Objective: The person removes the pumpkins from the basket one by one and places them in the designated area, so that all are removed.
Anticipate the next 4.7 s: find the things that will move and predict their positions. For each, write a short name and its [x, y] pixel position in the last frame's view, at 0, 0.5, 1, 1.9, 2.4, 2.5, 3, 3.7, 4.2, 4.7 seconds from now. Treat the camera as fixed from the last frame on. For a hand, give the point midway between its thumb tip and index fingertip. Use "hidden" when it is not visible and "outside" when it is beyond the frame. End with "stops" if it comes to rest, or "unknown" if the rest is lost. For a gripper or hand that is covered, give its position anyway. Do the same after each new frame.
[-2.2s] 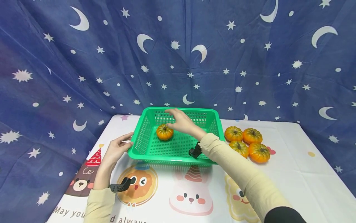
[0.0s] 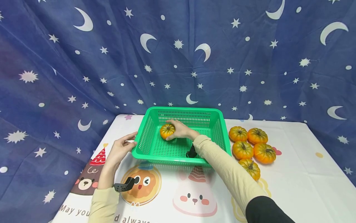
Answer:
small orange pumpkin: [168, 131] [169, 131] [174, 126] [181, 123] [188, 130] [190, 132] [204, 136] [229, 141] [245, 146] [260, 154]
right hand: [165, 130] [166, 130] [171, 125] [177, 123] [184, 131] [186, 132] [200, 137] [226, 141] [242, 146] [256, 154]

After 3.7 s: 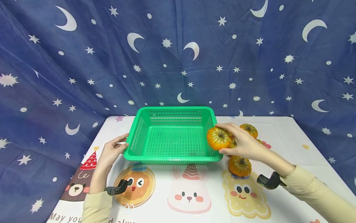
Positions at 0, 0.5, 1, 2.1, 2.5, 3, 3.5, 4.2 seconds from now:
small orange pumpkin: [219, 138] [235, 143] [249, 149] [265, 163] [264, 164] stops
right hand: [217, 138] [232, 142] [246, 149] [263, 162] [262, 164] [261, 165] [260, 165] [263, 160]

